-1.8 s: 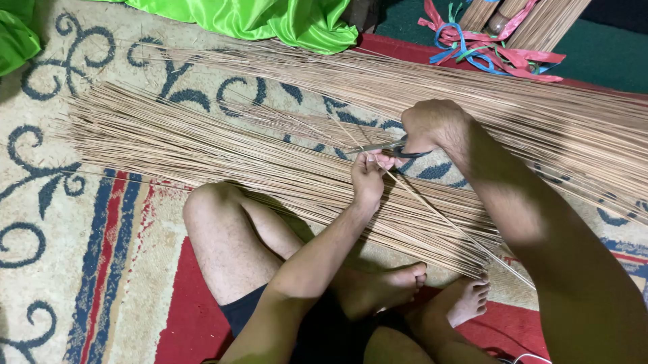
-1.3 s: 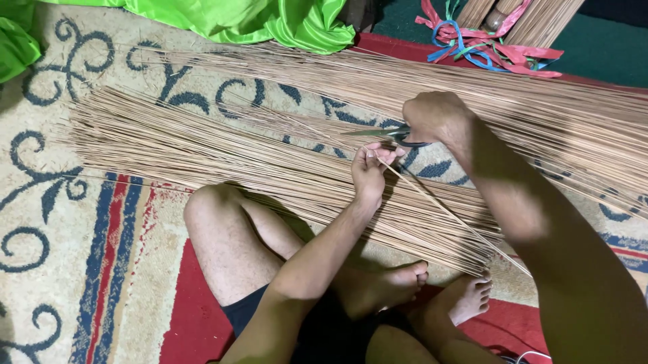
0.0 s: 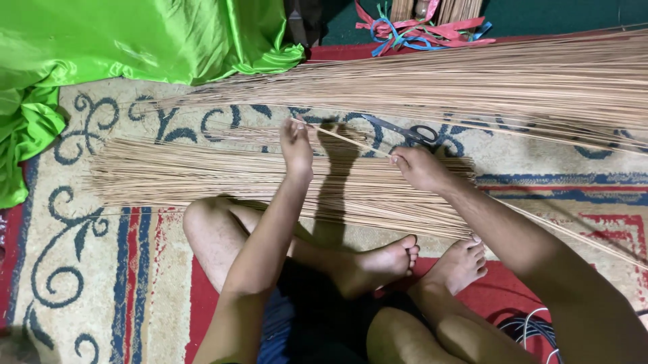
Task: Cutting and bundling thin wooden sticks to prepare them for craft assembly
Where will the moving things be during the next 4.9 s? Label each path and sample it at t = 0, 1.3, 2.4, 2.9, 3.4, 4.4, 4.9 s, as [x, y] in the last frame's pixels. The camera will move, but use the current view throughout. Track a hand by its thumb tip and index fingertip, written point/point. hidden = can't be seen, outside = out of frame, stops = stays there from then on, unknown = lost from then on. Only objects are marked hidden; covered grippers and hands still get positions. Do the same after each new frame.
few thin wooden sticks: [466, 188] [451, 182] [358, 162] [311, 172] [308, 178] hidden hidden
left hand: [300, 127]/[288, 121] [374, 178]/[380, 175] [336, 169]/[337, 169] [361, 178]/[365, 180] [359, 185]/[364, 187] [332, 169]/[332, 162] [329, 161]/[326, 160]
right hand: [394, 159]/[393, 165] [398, 180]/[395, 182] [427, 174]/[425, 173] [405, 183]/[404, 182] [427, 184]/[427, 185] [428, 181]/[429, 175] [402, 175]/[402, 168]

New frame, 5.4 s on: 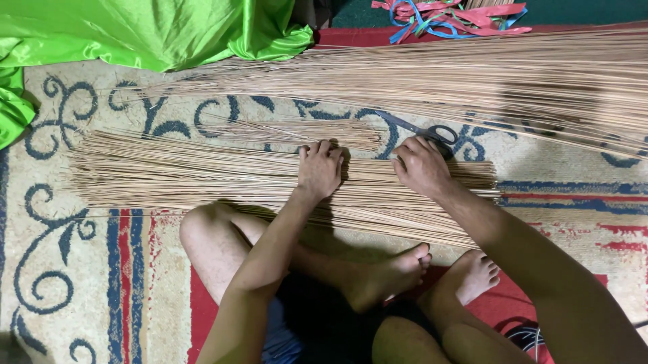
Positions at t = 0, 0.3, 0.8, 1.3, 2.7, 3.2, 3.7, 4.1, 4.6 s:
few thin wooden sticks: hidden hidden hidden [439, 113] [393, 170] [334, 171] [321, 168] [333, 172] [332, 179]
left hand: [343, 159]/[340, 153] [340, 142]/[336, 139] [339, 107]/[340, 105] [341, 113]/[343, 108] [369, 173]/[371, 174] [395, 186]/[397, 185] [357, 175]/[355, 174] [402, 176]/[405, 175] [414, 191]/[417, 190]
right hand: [395, 161]/[395, 152] [394, 135]/[398, 127] [380, 121]/[382, 115] [373, 120]/[370, 107] [430, 180]/[430, 176] [420, 188]/[421, 187] [461, 187]/[462, 187] [477, 186]/[475, 187] [484, 203]/[484, 202]

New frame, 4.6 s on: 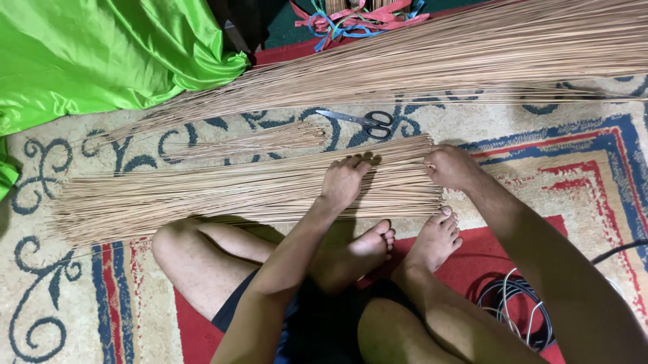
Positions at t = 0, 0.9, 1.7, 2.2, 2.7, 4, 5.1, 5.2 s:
few thin wooden sticks: [289, 178] [281, 176] [278, 165] [278, 163] [278, 163] [295, 163] [361, 163] [365, 163]
left hand: [363, 173]/[366, 171] [349, 153]/[352, 151] [351, 147]/[354, 143] [352, 145]/[354, 146] [353, 150]/[353, 153] [346, 167]/[355, 166] [342, 171]/[349, 170] [342, 172]/[348, 171]
right hand: [429, 171]/[430, 171] [427, 130]/[433, 124] [422, 120]/[433, 105] [425, 117]/[436, 102] [427, 119]/[438, 104] [386, 162]/[381, 163] [378, 172]/[373, 168] [380, 170]/[371, 165]

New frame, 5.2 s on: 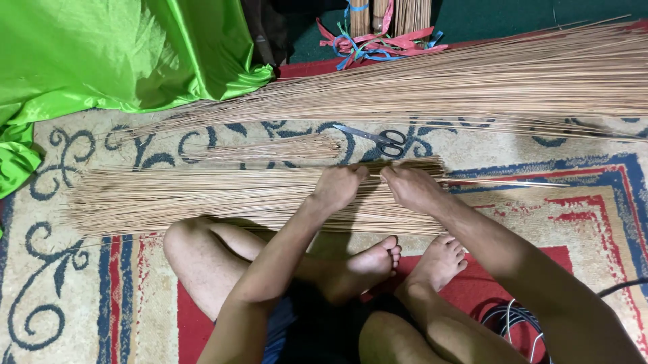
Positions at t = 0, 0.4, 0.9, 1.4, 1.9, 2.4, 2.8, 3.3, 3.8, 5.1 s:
black-handled scissors: [376, 138] [376, 138] [376, 138] [376, 138] [376, 138] [376, 138] [376, 138] [376, 138] [376, 138] [336, 119]
few thin wooden sticks: [377, 176] [399, 172] [432, 173] [455, 184] [458, 192] [463, 198] [456, 198] [443, 187] [429, 188] [386, 173]
left hand: [354, 182]/[360, 182] [335, 180]/[341, 179] [330, 178]/[334, 178] [346, 179]/[354, 178] [355, 186]/[356, 185] [336, 190]/[338, 191] [325, 185]/[330, 186] [308, 170]/[315, 162] [314, 159]/[316, 149] [316, 148]/[312, 137]
right hand: [391, 184]/[383, 178] [407, 182]/[402, 177] [415, 180]/[410, 175] [394, 183]/[387, 177] [388, 187]/[379, 183] [394, 195]/[385, 194] [370, 189]/[361, 190] [366, 170]/[365, 176] [361, 155]/[364, 164] [345, 140]/[362, 118]

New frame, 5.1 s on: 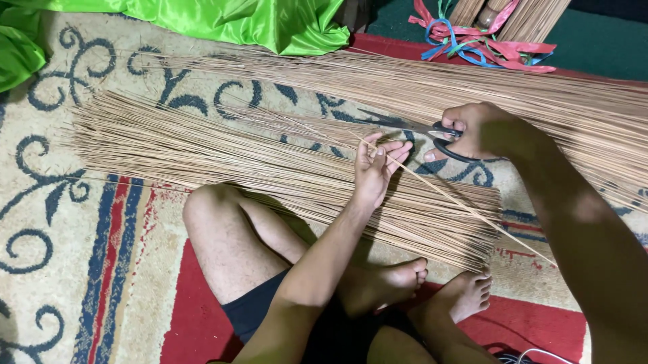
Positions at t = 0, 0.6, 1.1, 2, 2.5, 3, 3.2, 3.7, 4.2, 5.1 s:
black-handled scissors: [430, 131] [415, 133] [406, 133] [392, 152] [397, 132] [439, 150] stops
few thin wooden sticks: [456, 202] [459, 207] [459, 208] [452, 213] [454, 212] [473, 225] [482, 225] [513, 232] [519, 232] [440, 193]
left hand: [383, 148]/[382, 135] [390, 153]/[391, 144] [391, 153]/[393, 135] [385, 165]/[386, 155] [380, 163]/[380, 153] [376, 164]/[375, 155] [373, 158]/[371, 149] [346, 138]/[341, 127] [398, 187]/[402, 184] [376, 183]/[376, 182]
right hand: [432, 158]/[460, 140] [439, 147]/[454, 142] [422, 148]/[437, 130] [404, 157]/[417, 141] [419, 145]/[426, 136] [460, 166]/[460, 159] [435, 163]/[435, 166] [426, 185]/[421, 190] [427, 196]/[419, 195] [450, 208]/[443, 198]

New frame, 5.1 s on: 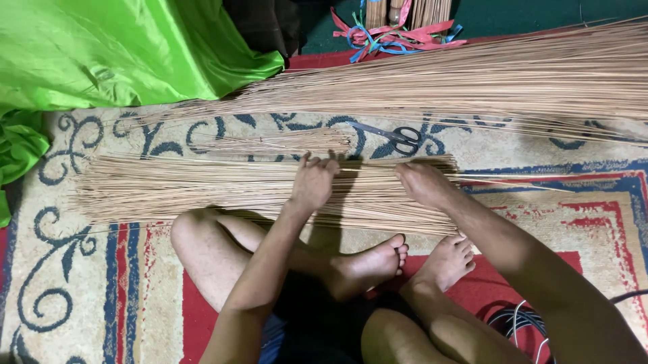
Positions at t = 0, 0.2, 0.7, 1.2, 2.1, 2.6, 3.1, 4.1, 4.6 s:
few thin wooden sticks: [390, 171] [369, 170] [348, 172] [301, 179] [299, 187] hidden hidden hidden hidden
left hand: [331, 176]/[332, 176] [322, 176]/[318, 176] [327, 178]/[333, 177] [333, 190]/[345, 185] [337, 194]/[338, 188] [337, 196]/[339, 188] [311, 214]/[306, 169] [294, 181]/[299, 170] [298, 148]/[297, 145]
right hand: [403, 181]/[396, 175] [408, 178]/[405, 175] [400, 182]/[399, 180] [402, 187]/[400, 184] [409, 190]/[411, 191] [412, 188]/[412, 188] [397, 214]/[405, 174] [373, 172]/[382, 141] [343, 129]/[346, 122]

